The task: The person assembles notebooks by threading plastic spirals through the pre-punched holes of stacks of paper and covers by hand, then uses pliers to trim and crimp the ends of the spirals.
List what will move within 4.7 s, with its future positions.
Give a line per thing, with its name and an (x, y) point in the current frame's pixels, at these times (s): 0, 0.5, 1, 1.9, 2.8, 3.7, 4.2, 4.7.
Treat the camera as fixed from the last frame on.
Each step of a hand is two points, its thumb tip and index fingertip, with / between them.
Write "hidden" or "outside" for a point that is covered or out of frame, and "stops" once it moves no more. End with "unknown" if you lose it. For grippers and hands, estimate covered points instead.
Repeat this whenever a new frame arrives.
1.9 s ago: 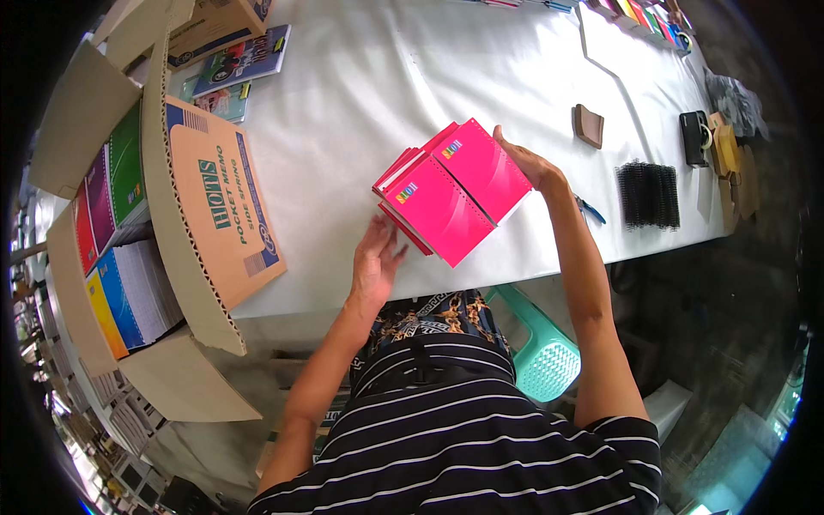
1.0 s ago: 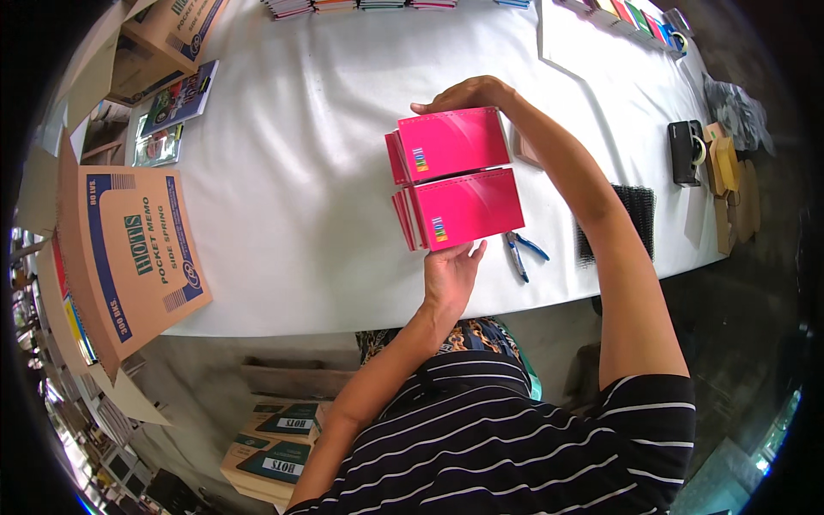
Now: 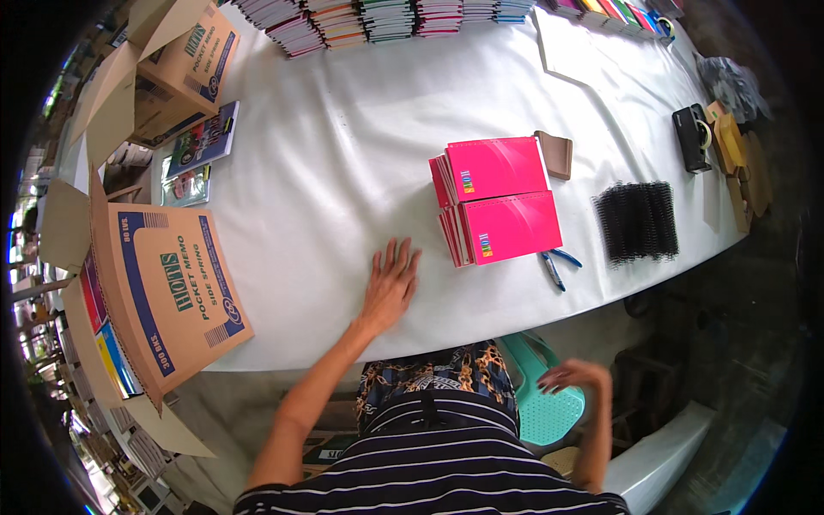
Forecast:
pink pocket notebook: hidden hidden hidden hidden hidden (477, 189) (441, 184) (471, 206)
blue-handled pliers: (555, 264) (555, 264) (555, 264) (555, 264) (555, 264) (555, 264) (559, 243) (607, 316)
left hand: (412, 278)/(417, 250) (298, 111)/(289, 95) (483, 124)/(497, 112) (243, 156)/(226, 140) (289, 205)/(276, 182) (472, 198)/(391, 162) (443, 207)/(401, 163) (436, 219)/(377, 164)
right hand: (548, 385)/(540, 385) (512, 393)/(509, 387) (514, 376)/(512, 373) (542, 361)/(541, 358) (544, 371)/(546, 368) (569, 331)/(565, 328) (542, 252)/(544, 232) (531, 241)/(524, 240)

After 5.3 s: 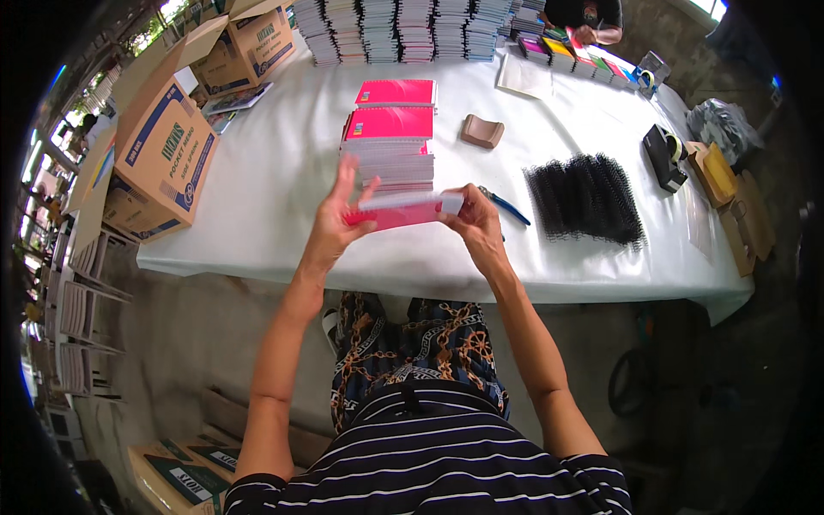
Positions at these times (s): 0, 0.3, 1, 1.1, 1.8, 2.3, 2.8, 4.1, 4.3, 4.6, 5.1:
pink pocket notebook: (402, 210) (415, 229) (406, 241) (407, 244) (403, 241) (403, 239) (402, 238) (397, 242) (391, 242) (389, 240) (383, 230)
black spiral coil: hidden hidden hidden hidden (509, 198) (470, 218) (463, 224) (461, 235) (458, 241) (438, 236) (414, 228)
blue-handled pliers: (500, 203) (500, 203) (490, 198) (489, 198) (480, 192) stops
brown curved pad: (482, 131) (482, 131) (482, 131) (482, 131) (482, 131) (482, 131) (482, 131) (457, 211) (448, 213) (434, 225) (418, 221)
left hand: (382, 223)/(351, 156) (404, 237)/(375, 183) (430, 243)/(449, 211) (428, 246)/(453, 217) (434, 243)/(443, 203) (427, 235)/(445, 200) (445, 247)/(456, 204) (425, 253)/(424, 193) (420, 253)/(420, 191) (408, 254)/(406, 190) (400, 242)/(377, 174)
right hand: (434, 214)/(442, 203) (429, 235)/(441, 220) (489, 226)/(504, 203) (492, 227)/(500, 211) (496, 206)/(486, 193) (459, 238)/(453, 222) (458, 239)/(463, 227) (494, 201)/(449, 212) (483, 205)/(437, 213) (445, 218)/(424, 225) (421, 219)/(412, 221)

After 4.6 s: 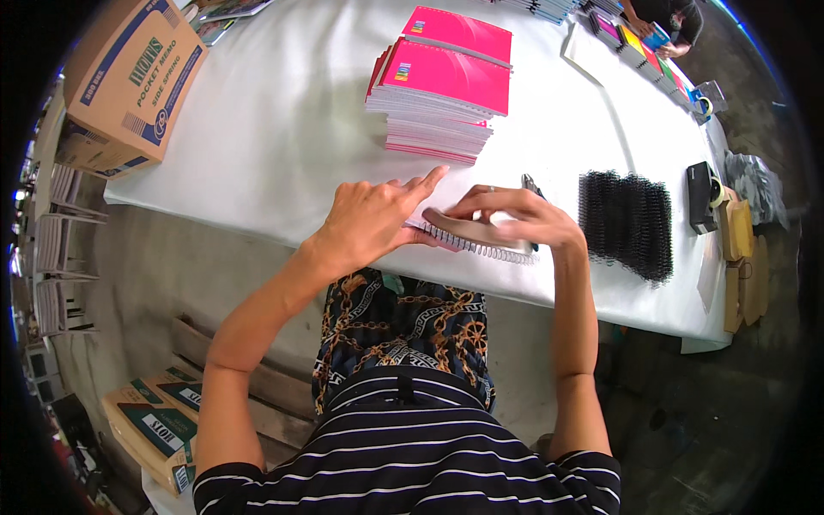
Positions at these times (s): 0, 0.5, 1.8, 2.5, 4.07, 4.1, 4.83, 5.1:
pink pocket notebook: (409, 229) (406, 224) (422, 200) (451, 206) (252, 161) stops
pink pocket notebook: (445, 75) (445, 75) (445, 75) (445, 75) (437, 221) (436, 224) (420, 222) (412, 224)
black spiral coil: (476, 246) (454, 237) (435, 208) (465, 207) (275, 154) stops
blue-handled pliers: (532, 191) (532, 191) (528, 202) (462, 277) (518, 228) stops
brown curved pad: (474, 230) (450, 212) (526, 157) stops
left hand: (426, 245)/(441, 165) (422, 233)/(410, 139) (409, 244)/(424, 196) (434, 237)/(456, 188) (379, 214)/(372, 158) (372, 212)/(371, 162) (453, 234)/(466, 171) (439, 232)/(474, 193)
right hand: (495, 232)/(455, 216) (457, 215)/(438, 202) (518, 210)/(538, 199) (455, 287)/(458, 253) (470, 228)/(487, 218) (468, 232)/(486, 222) (446, 243)/(458, 215) (575, 180)/(582, 180)

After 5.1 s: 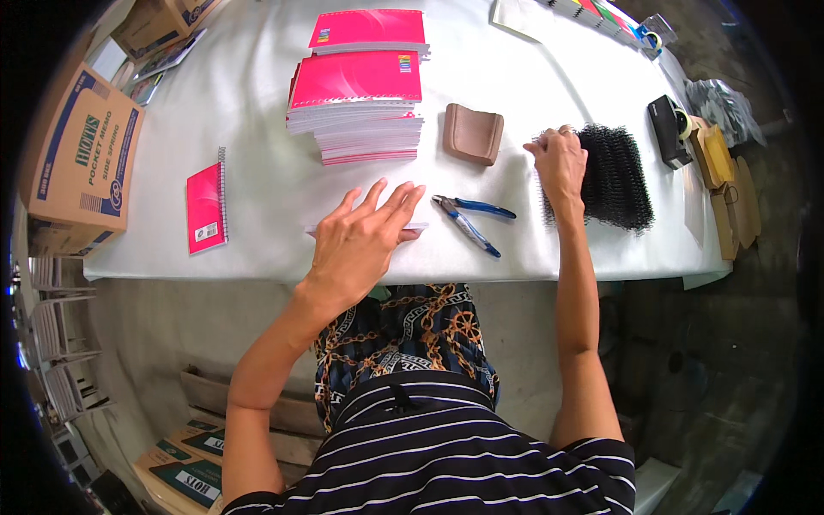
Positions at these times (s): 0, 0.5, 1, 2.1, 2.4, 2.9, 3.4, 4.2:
pink pocket notebook: (367, 232) (366, 230) (366, 228) (353, 244) (351, 239) (333, 238) (356, 219) (392, 217)
black spiral coil: hidden (487, 201) (452, 219) (459, 241) (440, 245) (423, 244) (411, 219) (390, 208)
brown curved pad: (472, 134) (472, 134) (472, 134) (430, 221) (420, 214) (416, 214) (403, 200) (421, 185)
left hand: (397, 233)/(421, 185) (403, 231)/(415, 180) (414, 230)/(415, 180) (393, 249)/(393, 180) (397, 244)/(393, 162) (374, 245)/(364, 160) (384, 227)/(353, 138) (380, 221)/(357, 160)
right hand: (532, 143)/(540, 142) (461, 207)/(453, 188) (446, 224)/(449, 209) (454, 232)/(426, 210) (443, 224)/(418, 204) (444, 220)/(397, 206) (442, 203)/(399, 189) (452, 192)/(423, 175)

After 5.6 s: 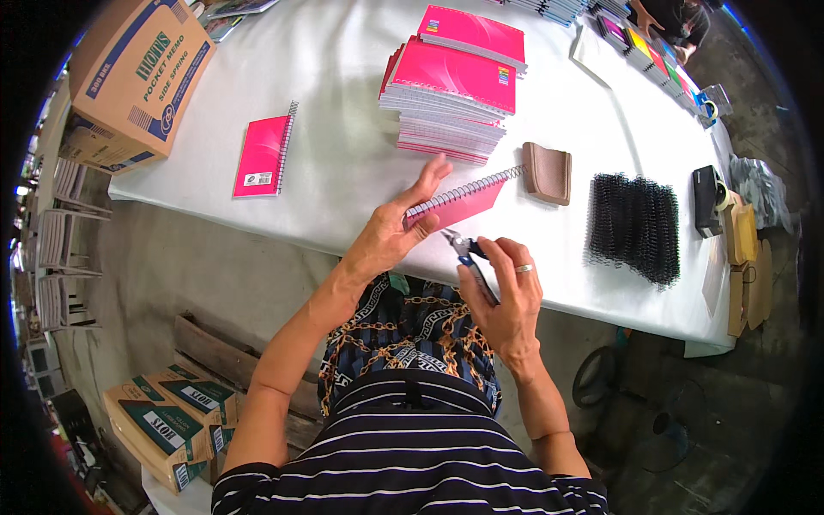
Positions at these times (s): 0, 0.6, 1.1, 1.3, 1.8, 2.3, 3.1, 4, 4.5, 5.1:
pink pocket notebook: (457, 203) (438, 181) (332, 223) (265, 142) (270, 160) (260, 157) stops
pink pocket notebook: (456, 75) (456, 75) (456, 75) (456, 75) (456, 75) (473, 78) (430, 226) (413, 221) stops
black spiral coil: (463, 191) (446, 186) (340, 222) (275, 167) (234, 192) (235, 167) stops
black spiral coil: hidden hidden hidden hidden hidden hidden hidden hidden (583, 183) (490, 230)
blue-handled pliers: (470, 261) (444, 266) (510, 231) stops
left hand: (444, 213)/(447, 162) (399, 217)/(430, 165) (290, 242)/(318, 183) (229, 132)/(240, 106) (268, 156)/(280, 125) (344, 126)/(317, 73) (397, 235)/(435, 193) (442, 232)/(474, 190) (453, 237)/(471, 189) (455, 237)/(475, 189)
right hand: (462, 273)/(484, 240) (443, 267)/(443, 266) (388, 256)/(384, 179) (293, 170)/(281, 146) (522, 80)/(542, 91) (511, 90)/(525, 106) (448, 245)/(465, 205) (602, 185)/(607, 184) (577, 189)/(572, 176) (483, 242)/(486, 224)

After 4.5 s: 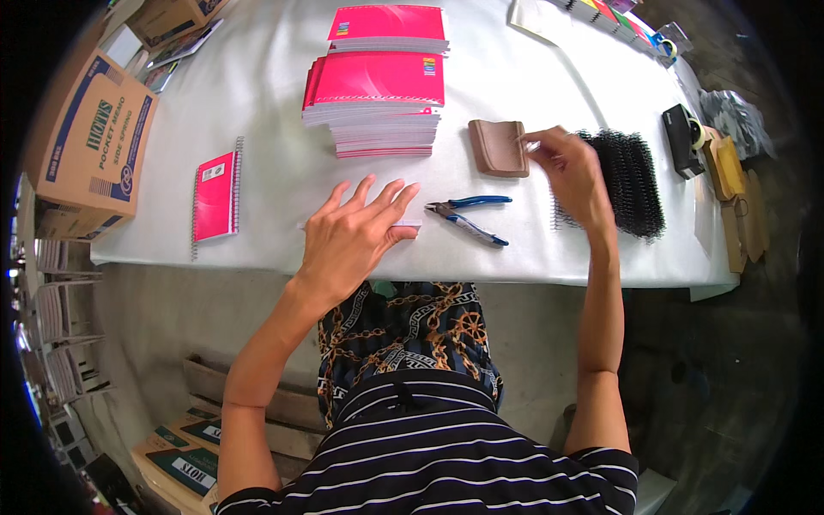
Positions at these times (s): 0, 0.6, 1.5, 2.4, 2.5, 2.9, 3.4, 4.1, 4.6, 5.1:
pink pocket notebook: (362, 229) (360, 228) (368, 248) (362, 242) (361, 240) (362, 235) (360, 234) (372, 233) (381, 257) (358, 223)
black spiral coil: (541, 151) (447, 221) (458, 243) (439, 243) (440, 243) (412, 232) (385, 229) (363, 202) (383, 219) (377, 205)
brown curved pad: (498, 148) (498, 148) (482, 158) (433, 218) (410, 220) (399, 213) (378, 206) (475, 146) stops
left hand: (410, 236)/(418, 184) (413, 236)/(422, 183) (406, 256)/(421, 190) (389, 248)/(395, 163) (385, 248)/(388, 162) (375, 241)/(353, 150) (367, 235)/(330, 153) (363, 232)/(357, 179) (387, 253)/(341, 181) (362, 230)/(348, 182)
right hand: (534, 158)/(527, 146) (442, 235)/(442, 216) (508, 191)/(501, 164) (471, 231)/(414, 214) (435, 227)/(413, 207) (433, 215)/(404, 206) (404, 207)/(391, 196) (468, 234)/(476, 190) (411, 218)/(380, 205) (468, 215)/(476, 185)

